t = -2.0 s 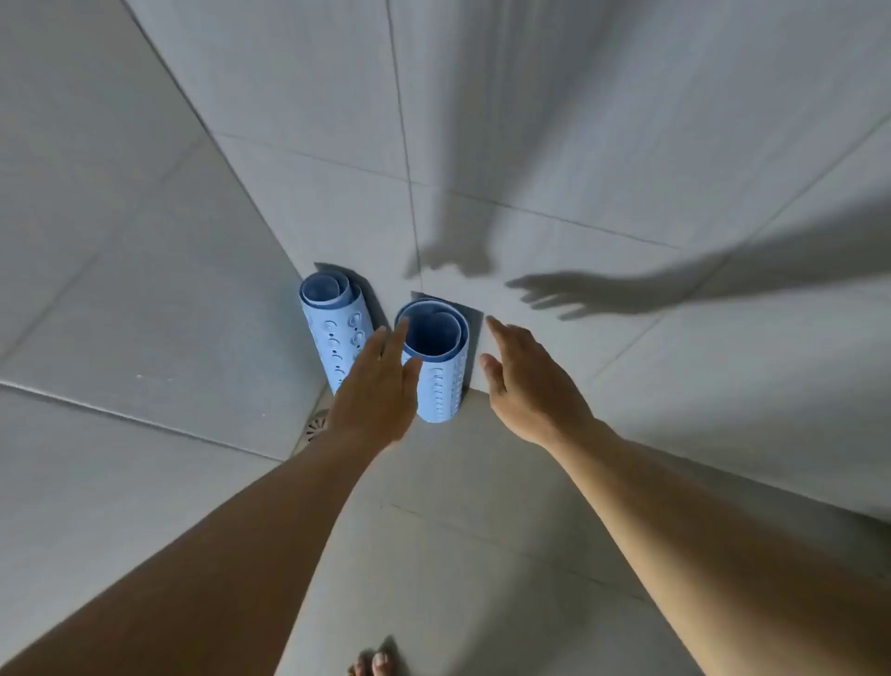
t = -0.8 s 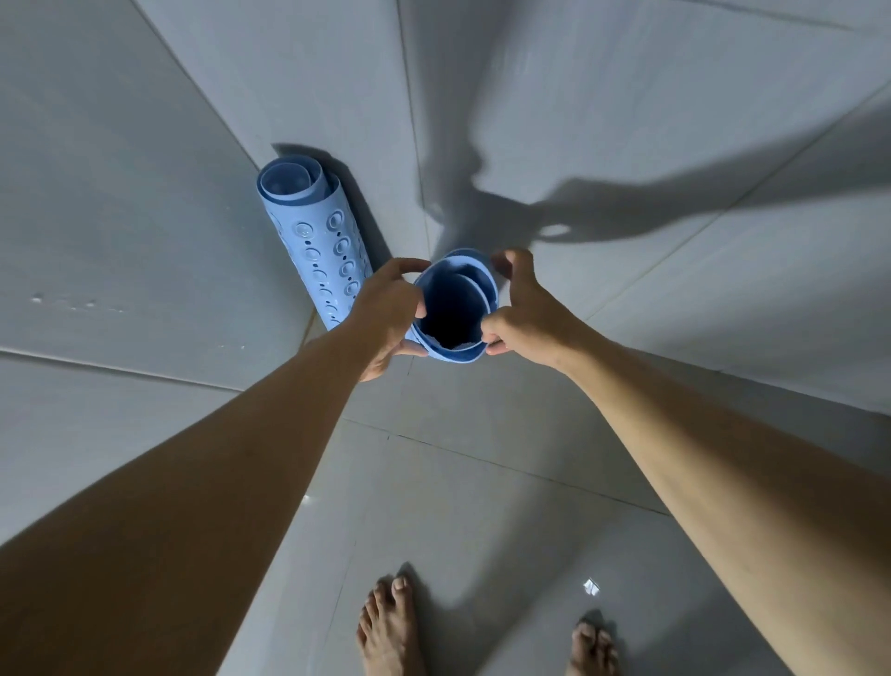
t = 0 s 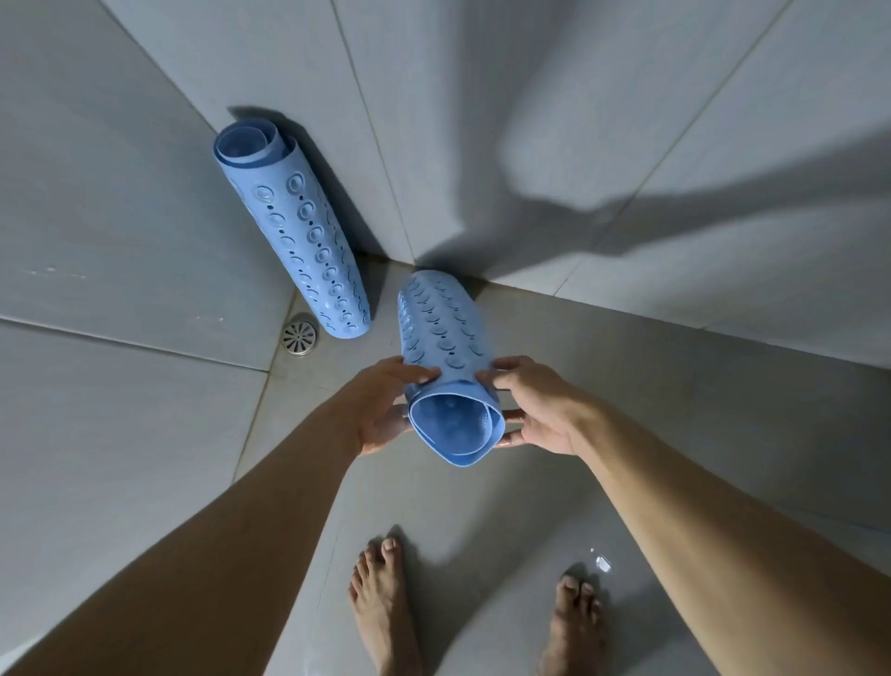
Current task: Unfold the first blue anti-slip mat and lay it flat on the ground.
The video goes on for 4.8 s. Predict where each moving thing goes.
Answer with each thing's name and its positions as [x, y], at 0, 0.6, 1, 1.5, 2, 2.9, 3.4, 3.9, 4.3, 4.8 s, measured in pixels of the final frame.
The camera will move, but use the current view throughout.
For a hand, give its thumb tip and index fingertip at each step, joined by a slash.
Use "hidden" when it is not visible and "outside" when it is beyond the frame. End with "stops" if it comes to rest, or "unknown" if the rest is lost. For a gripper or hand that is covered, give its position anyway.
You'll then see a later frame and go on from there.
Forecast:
blue anti-slip mat: [447, 360] [579, 448] [638, 488] [612, 470] [598, 487] [557, 465] [556, 469] [569, 467] [578, 469] [590, 469]
left hand: [441, 380]/[446, 367] [578, 546]/[547, 463] [613, 585]/[596, 502] [588, 511]/[589, 477] [574, 525]/[571, 488] [550, 507]/[535, 467] [544, 515]/[529, 473] [566, 514]/[551, 476] [564, 523]/[585, 485] [635, 538]/[629, 499]
right hand: [477, 381]/[481, 371] [620, 537]/[618, 469] [656, 584]/[671, 519] [638, 526]/[646, 482] [626, 533]/[643, 495] [573, 520]/[611, 482] [592, 525]/[629, 489] [609, 519]/[647, 494] [651, 537]/[665, 501] [697, 553]/[734, 521]

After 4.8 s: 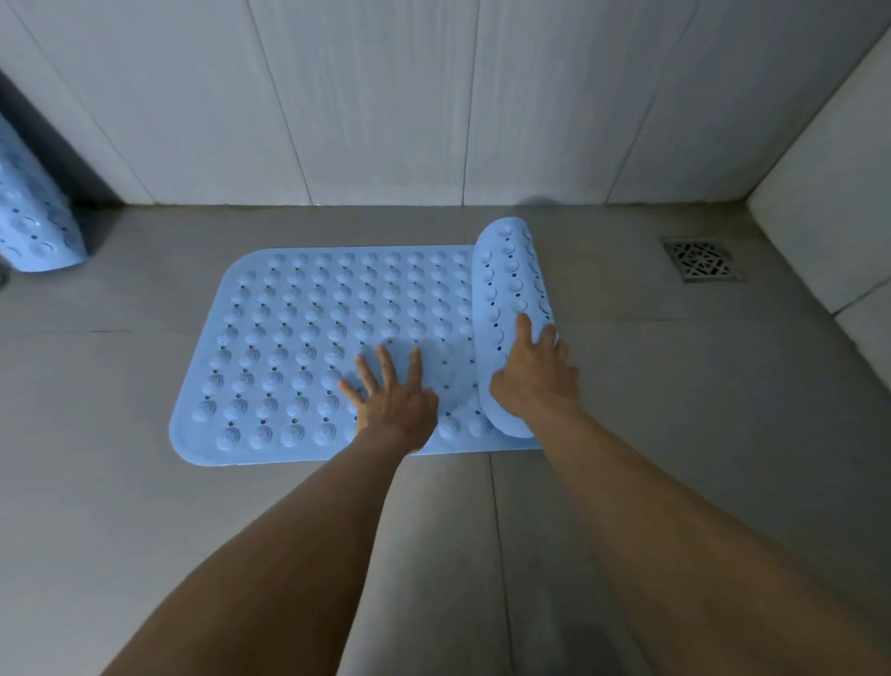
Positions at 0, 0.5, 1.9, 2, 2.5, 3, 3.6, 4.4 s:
blue anti-slip mat: [373, 340] [393, 345] [421, 346] [420, 346] [435, 332] stops
left hand: [429, 385]/[412, 344] [513, 376]/[496, 338] [527, 378]/[496, 336] [523, 380]/[494, 337] [449, 351]/[432, 323] [306, 287]/[291, 262] [309, 281]/[294, 252] [329, 276]/[322, 251]
right hand: [502, 375]/[522, 320] [569, 369]/[598, 311] [575, 387]/[609, 344] [571, 387]/[602, 346] [528, 357]/[557, 321] [353, 295]/[373, 261] [319, 280]/[345, 248] [413, 280]/[419, 253]

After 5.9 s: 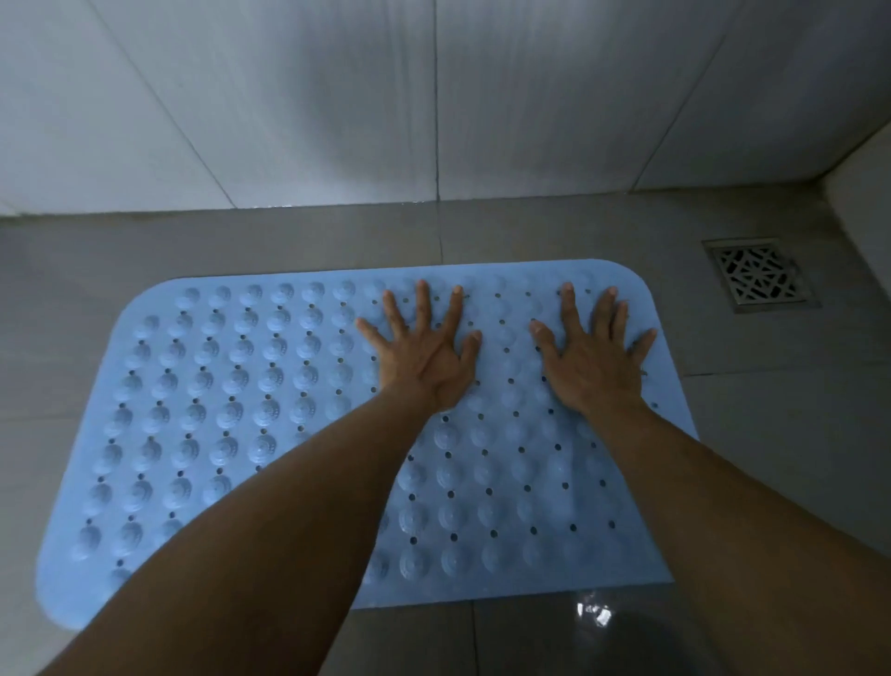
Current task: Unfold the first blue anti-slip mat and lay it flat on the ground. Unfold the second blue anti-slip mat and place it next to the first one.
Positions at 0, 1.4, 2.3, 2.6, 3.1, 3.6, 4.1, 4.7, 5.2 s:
left hand: [476, 329]/[454, 284] [212, 456]/[187, 399] [496, 445]/[465, 386] [494, 443]/[467, 385] [493, 446]/[463, 385] [329, 446]/[286, 366] outside outside outside
right hand: [539, 323]/[573, 284] [272, 453]/[295, 396] [531, 463]/[578, 386] [531, 463]/[586, 384] [546, 452]/[584, 388] [451, 444]/[482, 363] outside outside outside

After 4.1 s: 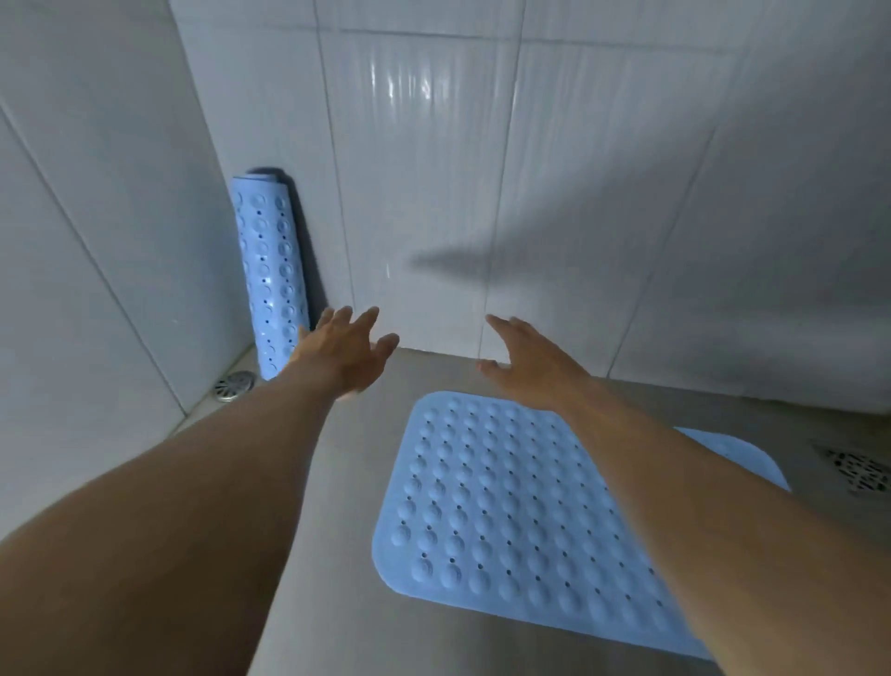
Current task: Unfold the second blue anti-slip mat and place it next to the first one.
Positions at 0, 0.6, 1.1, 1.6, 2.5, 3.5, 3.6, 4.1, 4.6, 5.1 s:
blue anti-slip mat: [273, 272] [273, 272] [281, 274] [279, 278] [312, 346] [413, 354] [433, 364] [546, 474] [571, 607] outside
left hand: [392, 333]/[372, 304] [263, 286]/[239, 248] [267, 254]/[235, 229] [266, 284]/[263, 255] [246, 315]/[266, 334] [409, 360]/[390, 347] [423, 374]/[402, 358] [566, 487]/[555, 469] [594, 670]/[577, 608] outside
right hand: [481, 359]/[491, 312] [320, 260]/[339, 227] [285, 237]/[285, 225] [287, 263]/[273, 243] [309, 333]/[305, 346] [449, 348]/[422, 316] [475, 353]/[447, 326] [643, 461]/[552, 430] [593, 614]/[583, 599] outside

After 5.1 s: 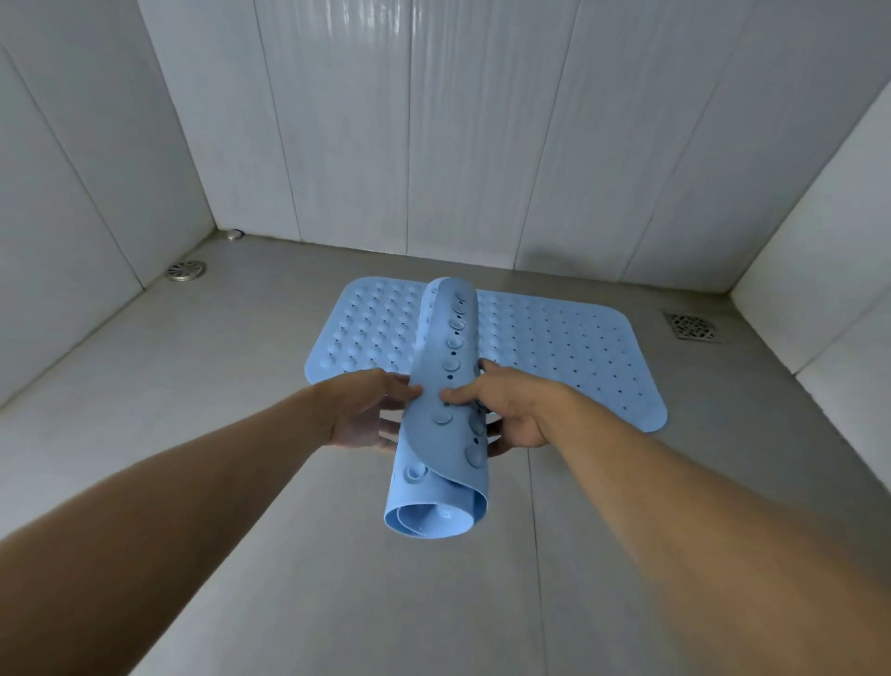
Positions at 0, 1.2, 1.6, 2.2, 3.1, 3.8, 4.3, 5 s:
blue anti-slip mat: [444, 404] [482, 535] [485, 532] [489, 544] [510, 553] [502, 547] [512, 548] [511, 549]
left hand: [422, 401]/[433, 396] [445, 525]/[449, 456] [484, 536]/[444, 454] [449, 527]/[459, 453] [464, 528]/[476, 460] [445, 517]/[424, 449] [389, 522]/[415, 466] [362, 531]/[364, 471]
right hand: [439, 403]/[450, 384] [527, 530]/[541, 471] [530, 568]/[531, 515] [524, 599]/[540, 542] [538, 557]/[557, 504] [509, 544]/[540, 500] [527, 555]/[562, 509] [490, 547]/[529, 499]

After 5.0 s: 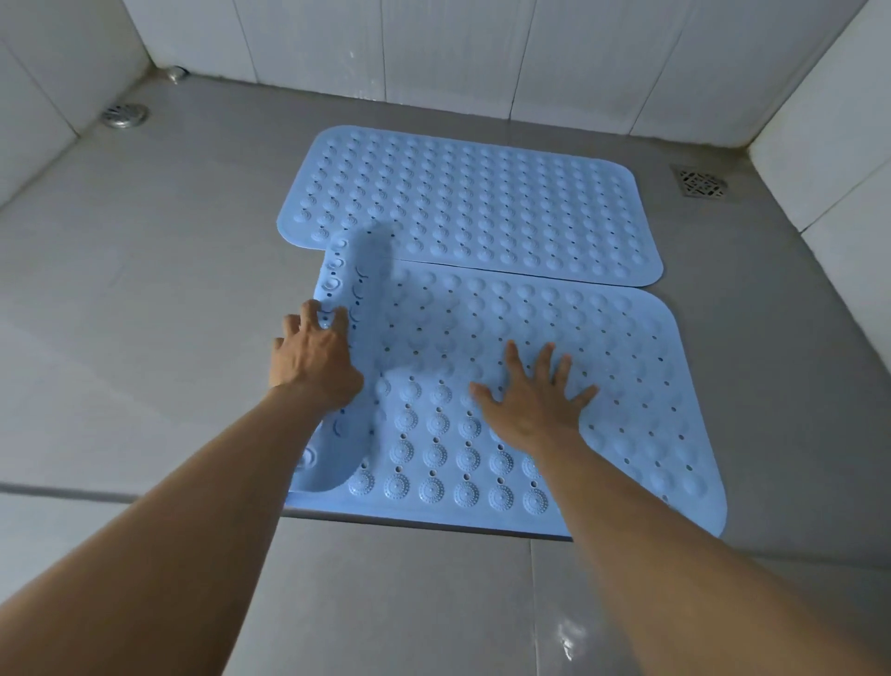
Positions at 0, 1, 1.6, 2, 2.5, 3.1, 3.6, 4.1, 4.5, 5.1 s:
blue anti-slip mat: [494, 387] [453, 388] [448, 381] [458, 381] [464, 365] stops
left hand: [345, 368]/[344, 314] [291, 355]/[285, 318] [321, 361]/[296, 321] [330, 359]/[301, 321] [344, 315]/[310, 295] [355, 295]/[336, 251] [354, 287]/[331, 247] [393, 281]/[372, 252] [542, 310]/[527, 277] [558, 318]/[531, 278]
right hand: [473, 381]/[514, 340] [456, 372]/[495, 339] [535, 380]/[579, 350] [540, 379]/[584, 350] [451, 330]/[495, 297] [380, 299]/[410, 265] [389, 294]/[407, 263] [471, 299]/[481, 271] [582, 324]/[616, 295] [584, 323]/[608, 292]

